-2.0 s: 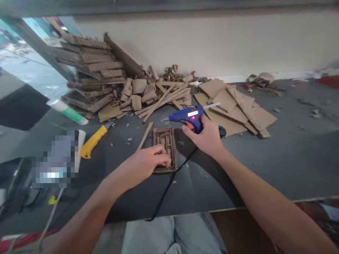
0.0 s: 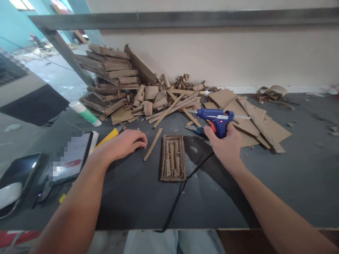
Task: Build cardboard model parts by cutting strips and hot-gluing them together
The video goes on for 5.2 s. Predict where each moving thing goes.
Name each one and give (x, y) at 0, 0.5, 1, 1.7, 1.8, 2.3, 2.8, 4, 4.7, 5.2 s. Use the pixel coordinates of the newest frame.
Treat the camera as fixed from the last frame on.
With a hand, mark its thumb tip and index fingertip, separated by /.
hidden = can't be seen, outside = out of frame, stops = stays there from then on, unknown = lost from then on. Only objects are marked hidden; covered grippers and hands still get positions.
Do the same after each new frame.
blue hot glue gun: (217, 119) (217, 119) (211, 122) (203, 127) (202, 128) (199, 128) (198, 129) (196, 131) (204, 125) (205, 124)
tiny cardboard piece: hidden hidden (159, 134) (164, 136) (165, 135) (166, 135) (166, 136) (166, 135) (168, 137) (172, 138)
left hand: (145, 144)/(144, 147) (150, 142)/(148, 145) (160, 134)/(161, 137) (164, 137)/(163, 137) (166, 137)/(163, 135) (166, 137)/(162, 134) (166, 137)/(163, 134) (166, 137)/(161, 133) (167, 136)/(169, 137) (171, 137)/(174, 139)
right hand: (207, 127)/(214, 132) (206, 127)/(213, 132) (201, 130)/(209, 133) (196, 136)/(205, 138) (196, 137)/(205, 139) (194, 138)/(207, 141) (195, 139)/(206, 141) (193, 140)/(203, 141) (197, 133)/(207, 136) (199, 132)/(207, 135)

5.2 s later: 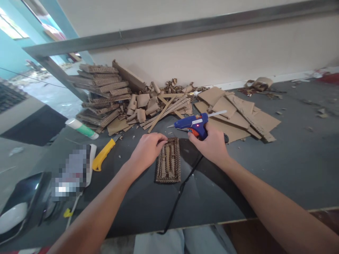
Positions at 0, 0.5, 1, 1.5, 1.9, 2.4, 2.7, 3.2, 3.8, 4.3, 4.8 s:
blue hot glue gun: (195, 124) (206, 117) (204, 117) (204, 117) (205, 117) (203, 118) (203, 118) (202, 118) (202, 119) (201, 119) (198, 122)
rectangular corrugated cardboard panel: (168, 161) (168, 161) (168, 161) (168, 161) (168, 161) (168, 161) (168, 161) (168, 161) (173, 172) (176, 158) (177, 158)
left hand: (165, 141)/(169, 142) (165, 141)/(169, 144) (167, 142)/(169, 142) (165, 136)/(165, 138) (164, 140)/(168, 142) (166, 140)/(168, 142) (165, 141)/(168, 143) (163, 142)/(165, 144) (152, 161)/(157, 164) (158, 160)/(157, 165) (159, 158)/(159, 164)
right hand: (190, 133)/(199, 134) (198, 126)/(206, 129) (197, 126)/(204, 128) (197, 127)/(205, 128) (196, 127)/(205, 129) (196, 128)/(203, 129) (196, 127)/(203, 130) (195, 128)/(203, 130) (194, 129)/(202, 130) (194, 129)/(202, 130) (192, 133)/(198, 132)

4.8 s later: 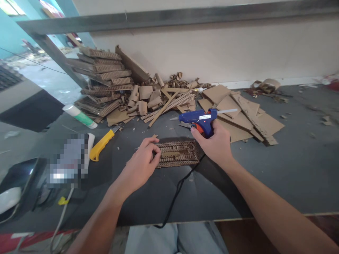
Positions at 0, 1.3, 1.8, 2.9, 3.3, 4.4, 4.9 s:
rectangular corrugated cardboard panel: (176, 154) (178, 153) (177, 152) (175, 154) (175, 154) (167, 154) (167, 154)
narrow flat cardboard strip: (153, 138) (153, 138) (153, 138) (153, 138) (153, 138) (153, 138) (137, 149)
left hand: (159, 152)/(158, 158) (159, 153)/(158, 157) (160, 155)/(158, 158) (161, 152)/(156, 151) (161, 151)/(157, 150) (157, 133)/(174, 122) (149, 143)/(145, 139)

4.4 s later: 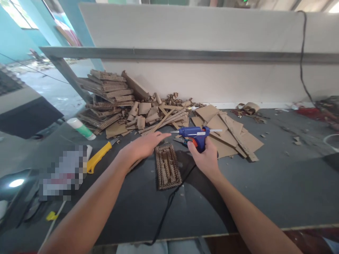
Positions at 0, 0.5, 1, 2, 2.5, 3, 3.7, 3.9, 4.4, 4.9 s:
blue hot glue gun: (197, 135) (196, 136) (201, 134) (211, 129) (209, 129) (207, 130) (203, 133) (199, 134) (186, 141) (189, 140)
narrow flat cardboard strip: (135, 164) (136, 163) (135, 156) hidden hidden (136, 156) stops
long plain cardboard slat: hidden (176, 129) (176, 129) (176, 129) (176, 129) (181, 132) (167, 132) stops
left hand: (153, 147)/(170, 138) (146, 156)/(142, 153) (145, 149)/(146, 144) (158, 153)/(164, 151) (167, 138)/(167, 141) (181, 136)/(179, 136) (158, 136)/(161, 138) (158, 145)/(162, 145) (166, 156)/(167, 152) (169, 157)/(166, 151)

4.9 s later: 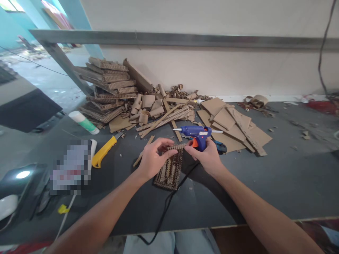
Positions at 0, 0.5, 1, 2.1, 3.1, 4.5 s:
short corrugated cardboard strip: (177, 147) (180, 148) (182, 147) (180, 148) (180, 149) (184, 153)
left hand: (177, 151)/(174, 145) (180, 153)/(176, 151) (180, 156)/(178, 152) (178, 153)/(176, 151) (176, 150)/(171, 150) (182, 158)/(174, 150)
right hand: (185, 146)/(190, 146) (186, 146)/(190, 144) (187, 145)/(192, 143) (188, 145)/(193, 143) (189, 149)/(192, 144) (183, 158)/(188, 150)

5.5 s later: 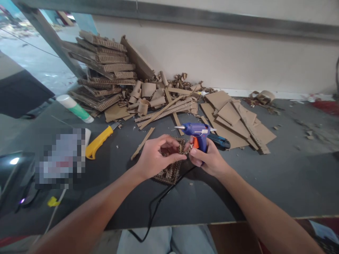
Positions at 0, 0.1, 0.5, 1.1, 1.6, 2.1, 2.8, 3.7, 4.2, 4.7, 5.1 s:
short corrugated cardboard strip: (188, 148) (188, 148) (185, 150) (186, 150) (183, 146) (182, 144) (181, 146) (183, 147) (182, 148) (184, 147) (185, 145)
left hand: (187, 158)/(179, 150) (187, 158)/(179, 150) (187, 160)/(181, 153) (188, 162)/(182, 153) (185, 156)/(179, 147) (181, 151)/(178, 142) (180, 148)/(174, 148) (181, 150)/(180, 151) (176, 147)/(179, 152) (182, 153)/(183, 150) (180, 149)/(181, 148)
right hand: (190, 150)/(191, 145) (192, 148)/(191, 145) (189, 149)/(188, 146) (188, 150)/(189, 147) (187, 147)/(186, 145) (190, 136)/(192, 141) (184, 146)/(187, 147) (186, 147)/(190, 149) (184, 150)/(189, 150) (186, 149)/(188, 147) (189, 142)/(193, 147)

